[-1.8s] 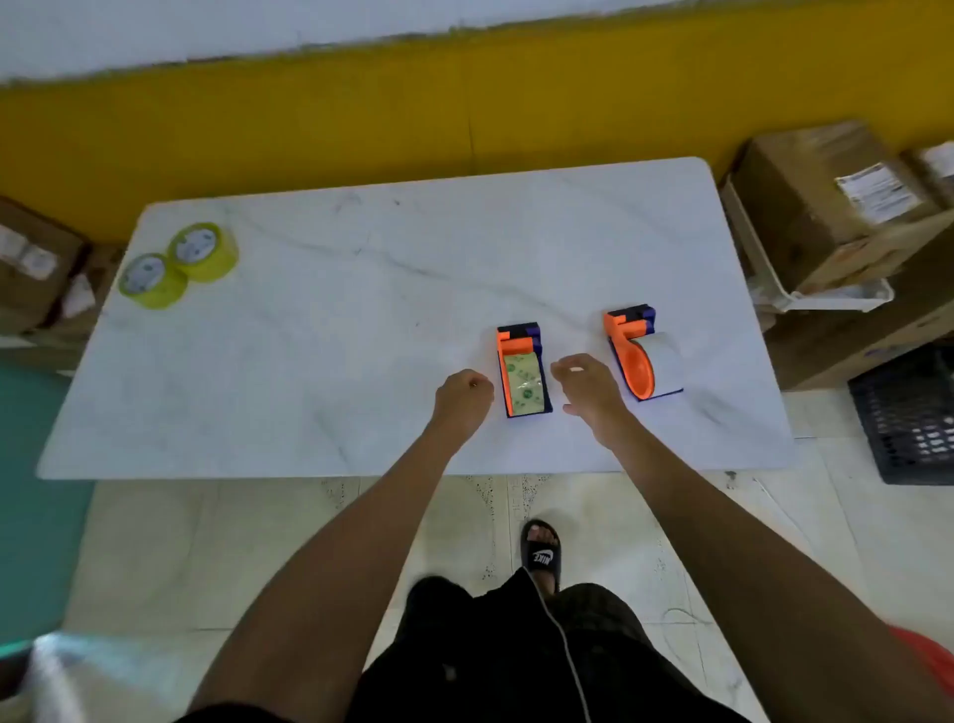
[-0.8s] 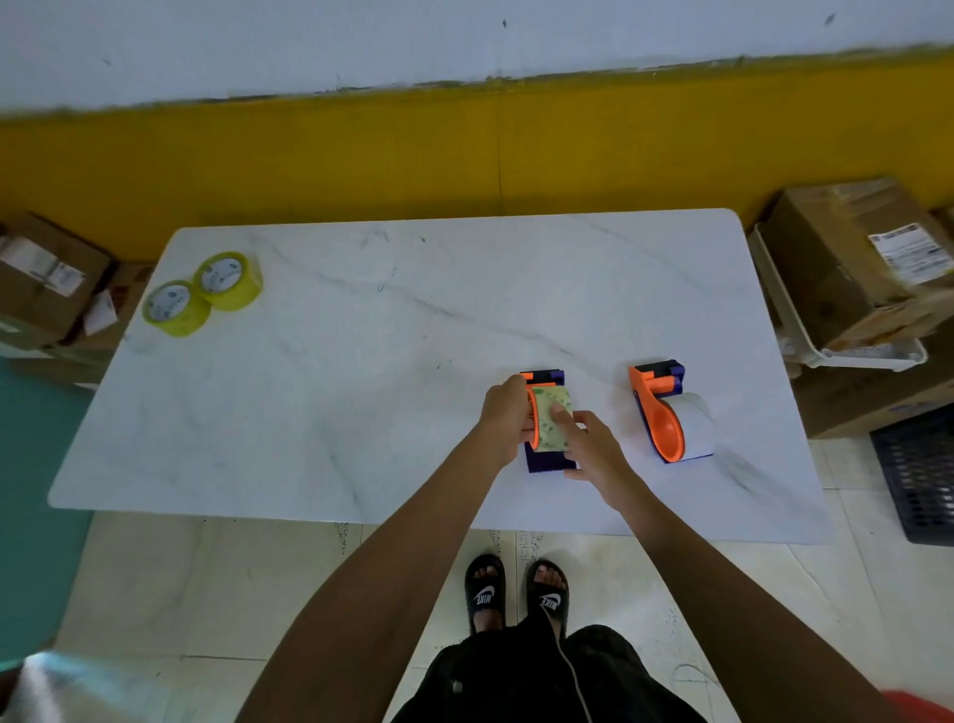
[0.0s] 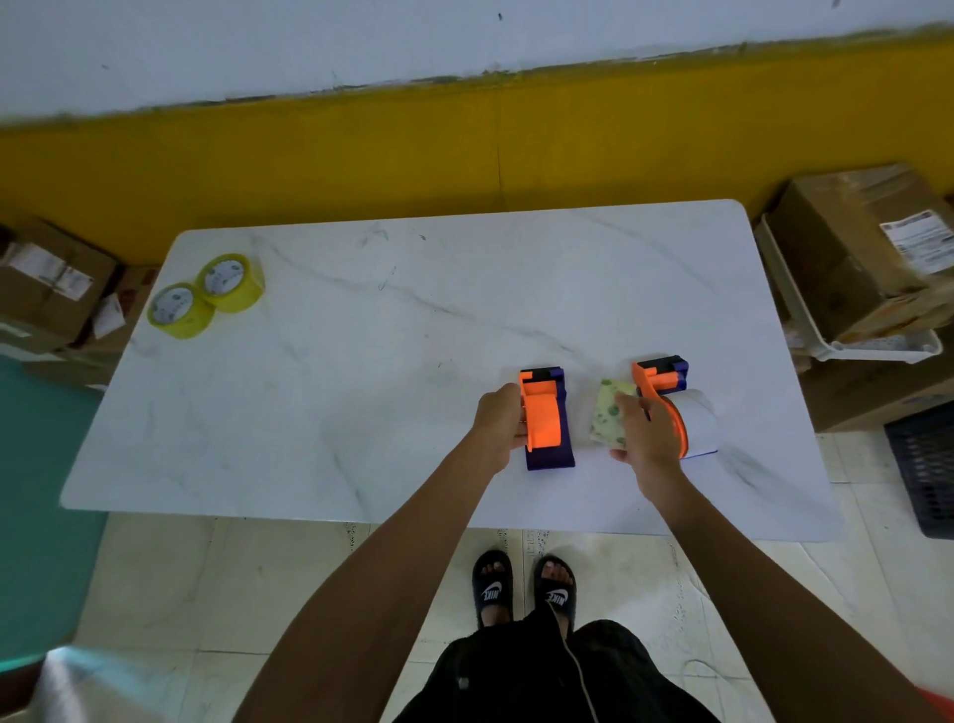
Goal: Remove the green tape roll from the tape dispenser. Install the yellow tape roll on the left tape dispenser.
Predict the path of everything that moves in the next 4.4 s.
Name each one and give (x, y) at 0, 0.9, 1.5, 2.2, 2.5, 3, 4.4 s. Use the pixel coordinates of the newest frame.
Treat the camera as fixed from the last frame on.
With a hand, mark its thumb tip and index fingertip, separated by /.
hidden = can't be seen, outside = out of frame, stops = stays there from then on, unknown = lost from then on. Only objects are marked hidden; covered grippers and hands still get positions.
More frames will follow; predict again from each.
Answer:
green patterned tape roll: (611, 413) (532, 294) (314, 248) (232, 286) (256, 279) (302, 284) (300, 264)
left hand: (518, 399)/(536, 402) (506, 277)/(546, 284) (260, 228)/(311, 225) (175, 245)/(221, 264) (225, 253)/(249, 264) (285, 261)/(283, 268) (227, 255)/(229, 252)
right hand: (620, 394)/(630, 387) (536, 285)/(549, 247) (298, 237)/(318, 193) (195, 258)/(217, 238) (231, 248)/(249, 237) (291, 255)/(299, 254) (287, 226)/(287, 231)

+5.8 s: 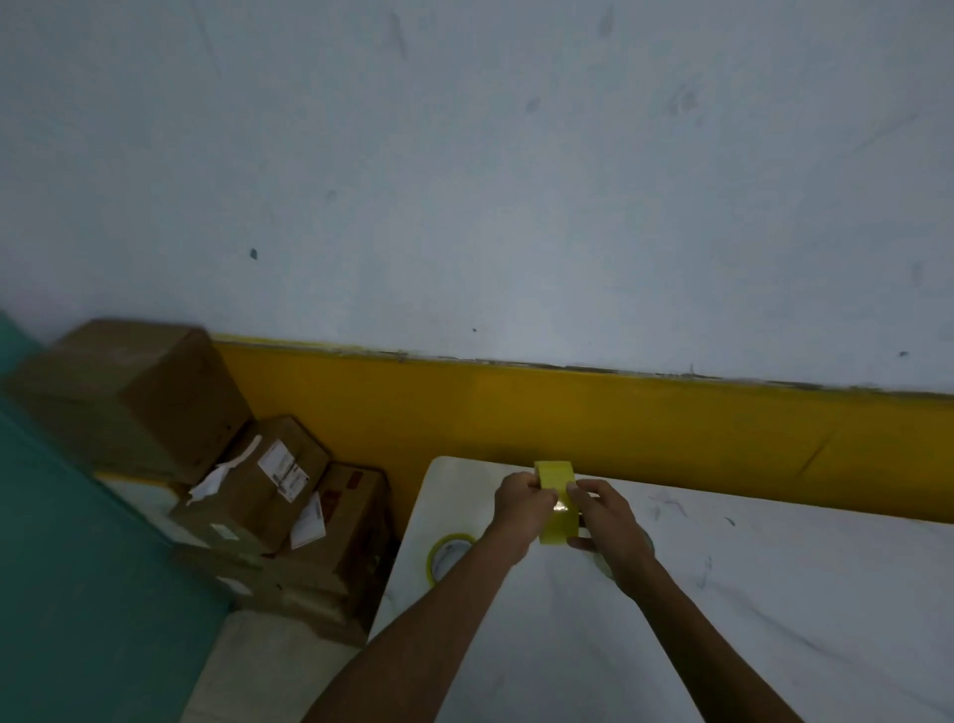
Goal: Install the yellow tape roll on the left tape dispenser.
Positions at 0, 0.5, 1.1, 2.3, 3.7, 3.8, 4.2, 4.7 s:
yellow tape roll: (556, 501) (624, 539) outside outside outside outside outside outside
left hand: (555, 493)/(555, 487) (628, 531)/(621, 519) outside outside outside outside outside outside
right hand: (571, 482)/(570, 482) (653, 529)/(650, 528) outside outside outside outside outside outside

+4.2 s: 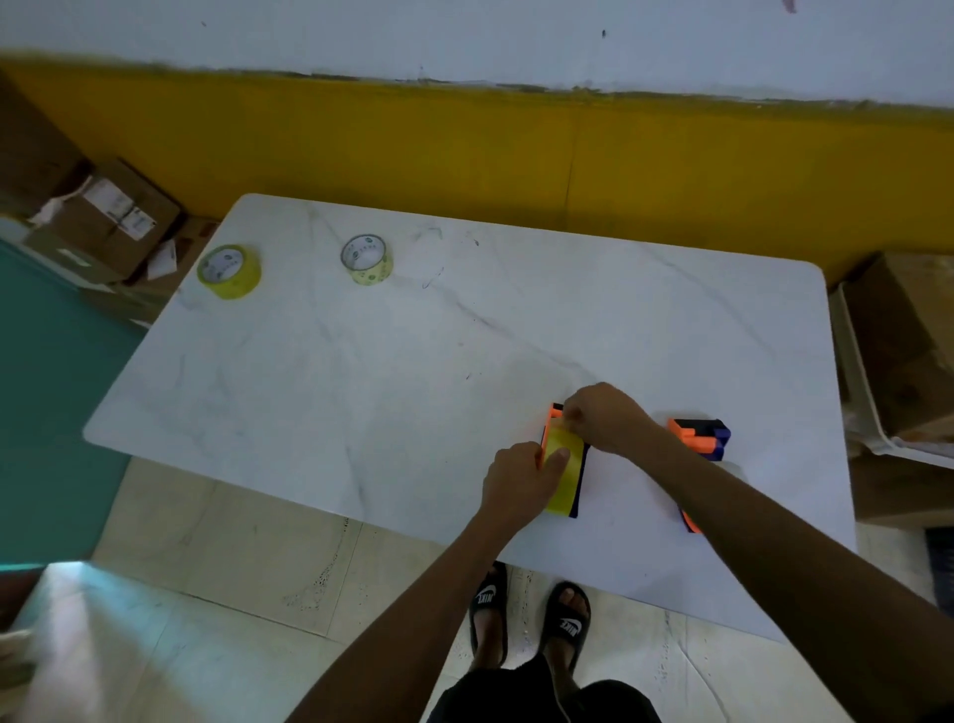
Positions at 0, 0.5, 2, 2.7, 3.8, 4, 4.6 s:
yellow tape roll: (563, 468) (567, 472) (540, 476) (535, 435) (547, 470) stops
orange and blue tape dispenser: (565, 458) (567, 459) (548, 460) (550, 412) (551, 462) stops
left hand: (562, 448)/(535, 476) (587, 451)/(550, 467) (550, 505)/(521, 484) (553, 455)/(524, 438) (578, 447)/(540, 457) (587, 447)/(544, 458) (587, 463)/(540, 465)
right hand: (576, 416)/(579, 427) (569, 423)/(579, 432) (578, 392)/(581, 402) (608, 394)/(598, 381) (594, 425)/(548, 450) (580, 439)/(544, 486) (586, 417)/(580, 450)

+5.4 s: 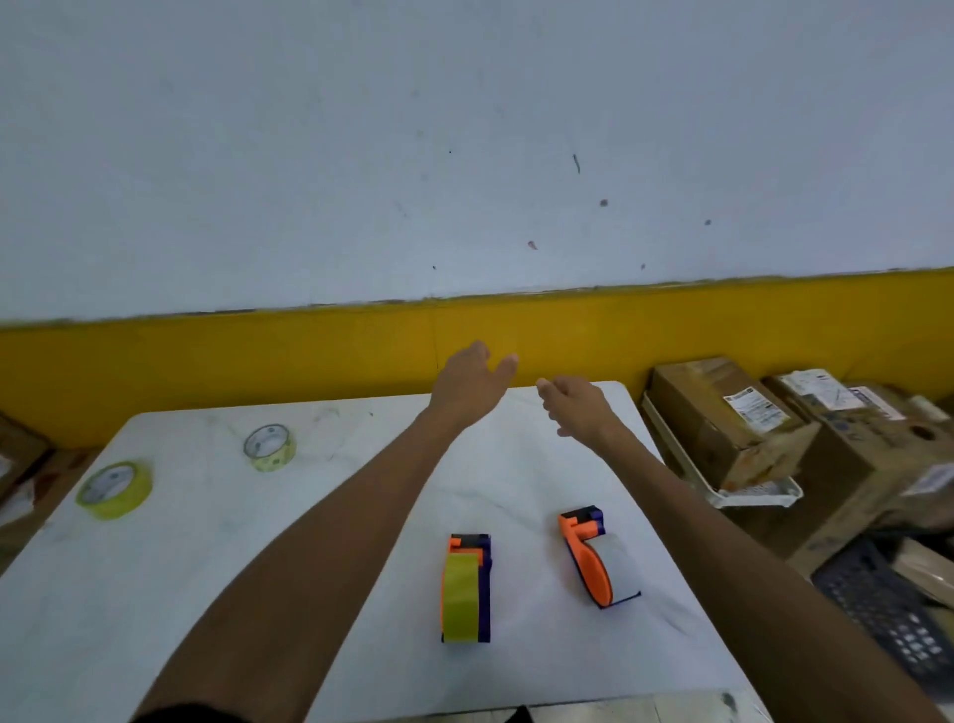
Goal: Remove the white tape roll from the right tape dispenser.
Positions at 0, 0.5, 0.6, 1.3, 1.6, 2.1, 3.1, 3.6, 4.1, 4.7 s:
white tape roll: (614, 568) (614, 568) (614, 568) (607, 568) (606, 566) (608, 552) (635, 551) (644, 537) (647, 519) (424, 478)
orange and blue tape dispenser: (592, 556) (592, 556) (592, 556) (597, 549) (598, 549) (602, 550) (604, 541) (604, 543) (599, 534) (599, 534)
left hand: (513, 351)/(489, 364) (566, 438)/(548, 440) (576, 473)/(561, 478) (585, 551)/(595, 560) (581, 552)/(592, 560) (588, 529)/(599, 540) (590, 525)/(592, 526) (583, 564)/(588, 568) (572, 510)/(581, 517) (414, 475)/(420, 486)
right hand: (540, 378)/(543, 401) (604, 449)/(606, 461) (616, 482)/(616, 495) (617, 534)/(614, 544) (615, 532)/(615, 544) (619, 516)/(620, 522) (638, 511)/(640, 519) (660, 503)/(659, 511) (645, 479)/(647, 491) (426, 446)/(426, 459)

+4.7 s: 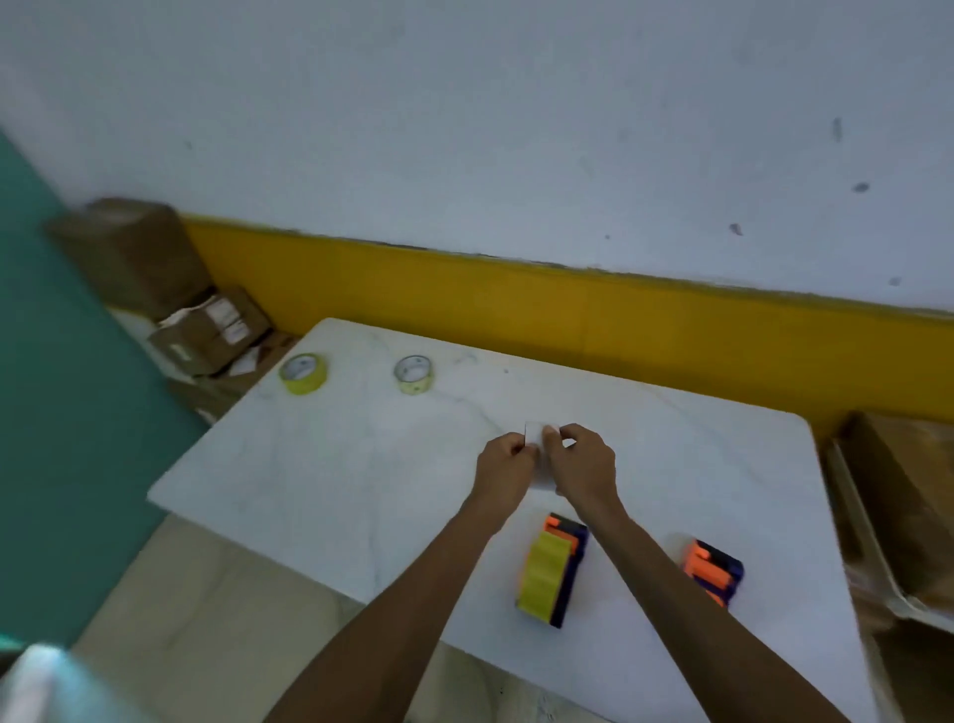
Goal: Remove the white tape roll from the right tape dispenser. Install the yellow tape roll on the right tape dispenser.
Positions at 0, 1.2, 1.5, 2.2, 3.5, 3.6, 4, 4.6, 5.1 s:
yellow tape roll: (304, 373) (304, 373) (304, 373) (304, 373) (304, 373) (309, 376) (310, 374) (312, 284) (325, 272)
white tape roll: (540, 455) (311, 381) (317, 370) (344, 373) (364, 374) stops
left hand: (530, 449)/(534, 463) (291, 367)/(295, 375) (301, 352)/(306, 359) (329, 358)/(325, 368) (317, 372)/(319, 366) (313, 376)/(307, 375) (302, 370)/(305, 370) (289, 264)/(292, 269) (300, 256)/(306, 262)
right hand: (549, 425)/(546, 437) (297, 345)/(306, 364) (310, 336)/(315, 353) (338, 344)/(346, 357) (367, 361)/(375, 360) (364, 363)/(371, 362) (359, 360)/(363, 362) (284, 261)/(288, 276) (300, 256)/(291, 273)

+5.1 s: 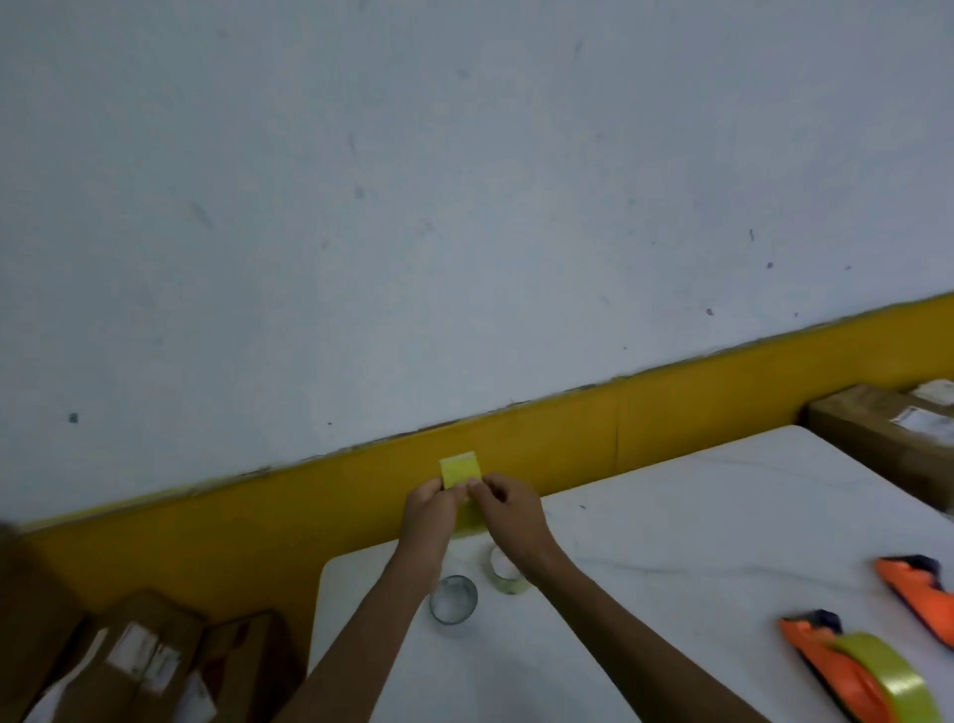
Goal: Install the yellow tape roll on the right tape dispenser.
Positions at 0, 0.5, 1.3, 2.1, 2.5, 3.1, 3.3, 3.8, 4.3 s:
yellow tape roll: (464, 489) (804, 559) outside outside outside outside outside outside outside
orange and blue tape dispenser: (920, 593) (920, 593) (920, 593) (920, 593) (920, 593) (920, 593) (933, 607) outside (953, 607)
left hand: (467, 481)/(478, 485) (825, 543)/(826, 548) outside outside outside outside/(942, 598) outside/(950, 619) outside outside
right hand: (473, 481)/(483, 507) (834, 541)/(825, 573) outside outside outside outside outside outside outside

